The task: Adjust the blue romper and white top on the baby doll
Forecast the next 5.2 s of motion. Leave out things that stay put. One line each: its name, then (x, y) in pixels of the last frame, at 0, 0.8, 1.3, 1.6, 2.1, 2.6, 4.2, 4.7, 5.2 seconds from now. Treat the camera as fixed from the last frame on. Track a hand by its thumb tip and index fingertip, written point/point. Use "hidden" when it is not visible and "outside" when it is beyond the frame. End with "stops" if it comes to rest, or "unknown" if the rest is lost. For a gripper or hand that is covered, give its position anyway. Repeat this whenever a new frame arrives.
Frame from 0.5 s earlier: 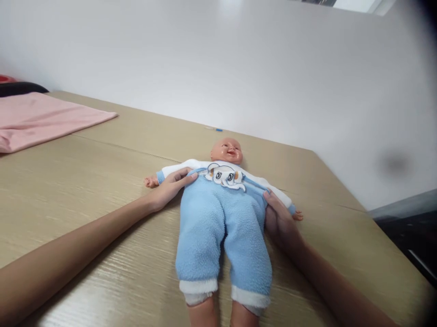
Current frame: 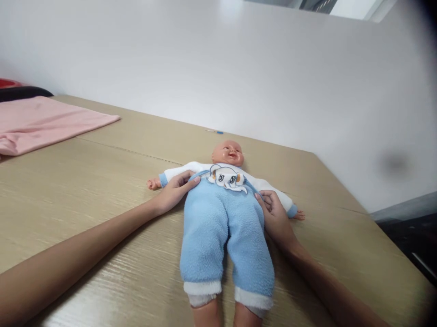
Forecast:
baby doll in blue romper and white top: (227, 203) (226, 201) (225, 201) (219, 201) (216, 202) (219, 199) (220, 196) (220, 195) (224, 197)
left hand: (202, 177)/(201, 183) (193, 173)/(194, 175) (190, 179)/(193, 175) (183, 177)/(188, 171) (182, 169)/(187, 168) (187, 161)/(186, 170) unknown
right hand: (254, 193)/(257, 195) (188, 176)/(176, 172) (197, 157)/(188, 152) (200, 158)/(194, 157) (204, 155)/(207, 164) (201, 162)/(204, 167) (220, 152)/(224, 161) (222, 151)/(226, 161) (226, 170)/(227, 170)

